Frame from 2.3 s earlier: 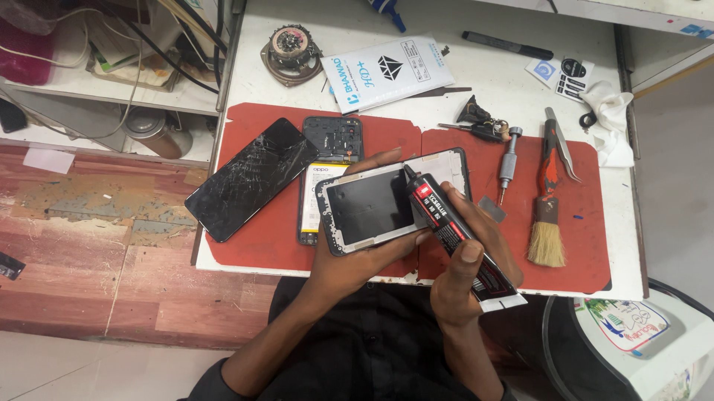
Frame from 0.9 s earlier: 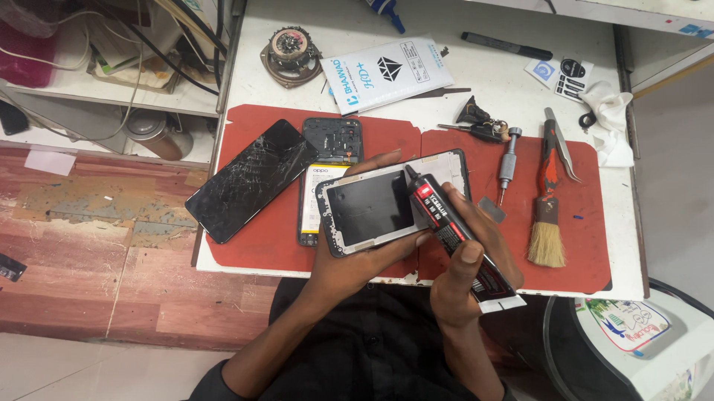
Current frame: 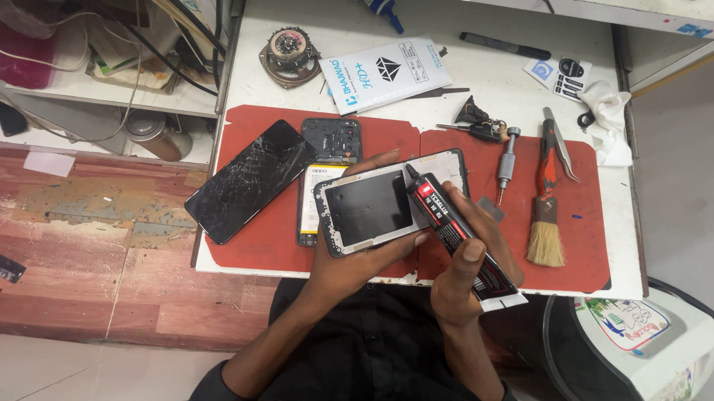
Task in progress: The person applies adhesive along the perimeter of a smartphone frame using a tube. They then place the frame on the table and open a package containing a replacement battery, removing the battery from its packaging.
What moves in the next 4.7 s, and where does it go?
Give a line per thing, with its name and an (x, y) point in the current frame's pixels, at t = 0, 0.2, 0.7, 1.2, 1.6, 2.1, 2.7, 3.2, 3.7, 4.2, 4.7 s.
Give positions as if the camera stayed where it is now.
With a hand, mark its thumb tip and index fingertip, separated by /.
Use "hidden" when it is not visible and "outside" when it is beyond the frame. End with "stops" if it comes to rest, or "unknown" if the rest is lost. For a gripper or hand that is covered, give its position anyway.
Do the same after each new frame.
black and red glue tube: (462, 236) (468, 235) (466, 234) (476, 233) (477, 233) (476, 230) (479, 230) (482, 228) (481, 230) (483, 229) (489, 228)
right hand: (476, 244)/(459, 194) (482, 240)/(464, 194) (482, 241)/(463, 194) (490, 239)/(471, 193) (492, 238)/(471, 192) (492, 238)/(474, 192) (498, 237)/(480, 191) (500, 238)/(483, 189) (498, 238)/(483, 192) (504, 241)/(485, 193) (508, 237)/(490, 190)

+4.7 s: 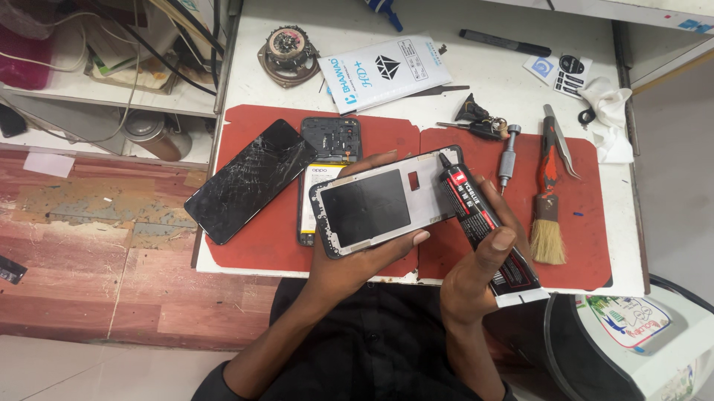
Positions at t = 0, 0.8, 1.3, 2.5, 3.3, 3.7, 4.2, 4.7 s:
black and red glue tube: (488, 228) (491, 230) (493, 228) (490, 230) (518, 227) (509, 225) stops
right hand: (507, 237)/(489, 190) (511, 237)/(490, 195) (511, 236)/(490, 191) (509, 243)/(487, 196) (539, 234)/(514, 189) (526, 232)/(507, 185) stops

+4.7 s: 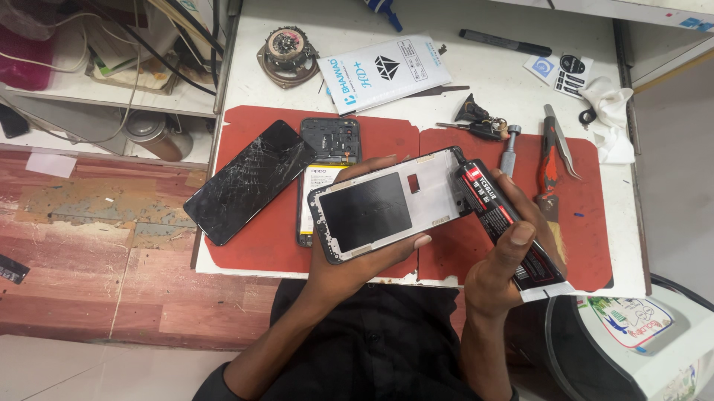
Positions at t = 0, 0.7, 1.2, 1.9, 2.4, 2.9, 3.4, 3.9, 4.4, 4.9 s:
silver and black phone frame: (388, 204) (390, 206) (389, 206) (389, 206) (390, 208) (389, 207) (386, 207) (385, 206) (448, 219) (420, 217)
black and red glue tube: (508, 224) (508, 225) (509, 225) (510, 226) (510, 227) (506, 229) (500, 239) (498, 244) (514, 220) (491, 224)
left hand: (426, 243)/(391, 163) (425, 244)/(391, 164) (424, 243)/(392, 164) (424, 243)/(394, 166) (424, 243)/(395, 165) (423, 244)/(392, 165) (423, 243)/(388, 165) (425, 242)/(371, 167) (399, 246)/(398, 178) (350, 173)/(417, 147)
right hand: (525, 230)/(507, 183) (527, 228)/(511, 182) (527, 230)/(511, 183) (527, 229)/(513, 185) (531, 230)/(514, 186) (524, 232)/(512, 187) (523, 243)/(512, 201) (561, 241)/(490, 216) (583, 227)/(516, 207) (565, 217)/(482, 204)

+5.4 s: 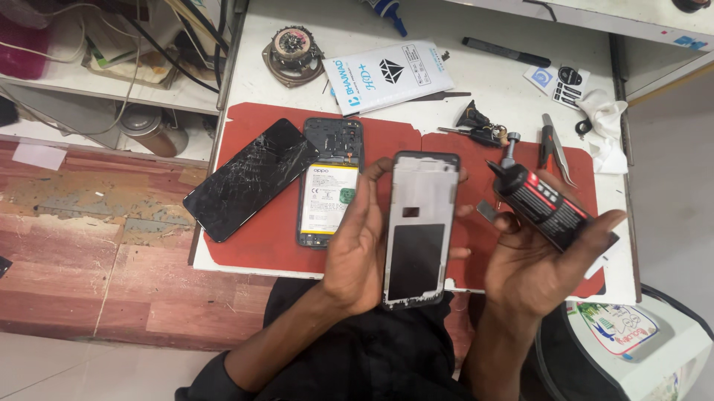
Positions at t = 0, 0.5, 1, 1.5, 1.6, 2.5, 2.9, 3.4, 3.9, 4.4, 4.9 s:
silver and black phone frame: (419, 229) (400, 218) (401, 222) stops
black and red glue tube: (549, 212) (463, 223) (440, 227) (440, 227) (444, 227) (444, 230) (450, 227) (445, 229) (455, 229) stops
left hand: (356, 180)/(405, 158) (348, 179)/(386, 137) (350, 181)/(395, 144) stops
right hand: (621, 228)/(556, 189) (467, 223)/(458, 183) (436, 228)/(431, 185) (438, 225)/(432, 186) (442, 224)/(435, 185) (445, 226)/(435, 185) (450, 226)/(441, 184) (449, 222)/(441, 184) (455, 220)/(447, 183) stops

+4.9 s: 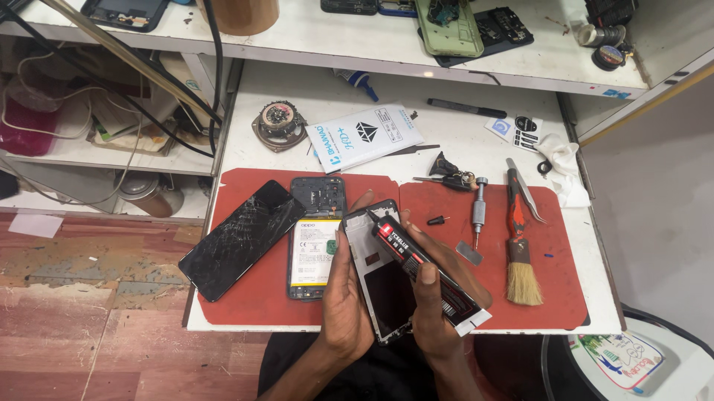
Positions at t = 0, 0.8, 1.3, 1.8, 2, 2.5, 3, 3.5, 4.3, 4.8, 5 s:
black and red glue tube: (426, 272) (433, 268) (430, 269) (438, 268) (439, 268) (437, 268) (444, 267) (440, 267) (446, 266) stops
right hand: (426, 262)/(417, 229) (433, 258)/(421, 225) (432, 260)/(420, 227) (438, 256)/(427, 227) (441, 257)/(429, 228) (438, 260)/(427, 227) (443, 256)/(433, 227) (444, 257)/(431, 226) (448, 255)/(435, 225) (453, 259)/(437, 229) (453, 259)/(437, 230)

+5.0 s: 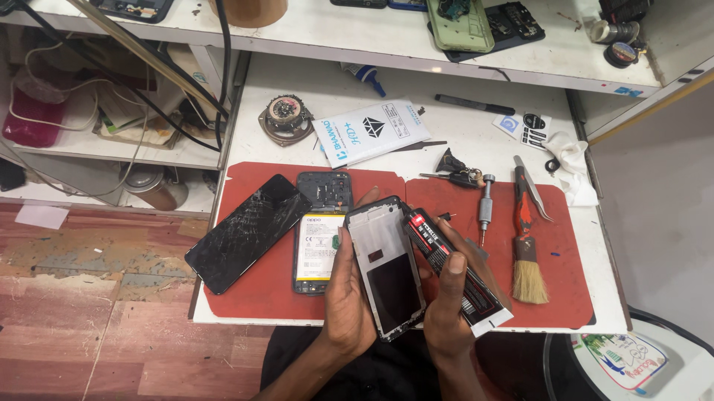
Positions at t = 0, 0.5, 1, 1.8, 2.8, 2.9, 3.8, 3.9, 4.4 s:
silver and black phone frame: (385, 268) (385, 268) (387, 263) (431, 255) (403, 244) stops
black and red glue tube: (454, 267) (453, 270) (505, 273) (554, 235) (445, 283) (444, 283) (439, 286) stops
left hand: (336, 232)/(378, 198) (337, 232)/(374, 198) (330, 256)/(338, 193) (435, 298)/(387, 214) (426, 275)/(381, 213) (424, 278)/(383, 214) stops
right hand: (459, 257)/(442, 227) (456, 259)/(441, 231) (545, 283)/(510, 245) (594, 242)/(553, 206) (460, 278)/(430, 248) (456, 278)/(428, 247) (449, 277)/(423, 246) stops

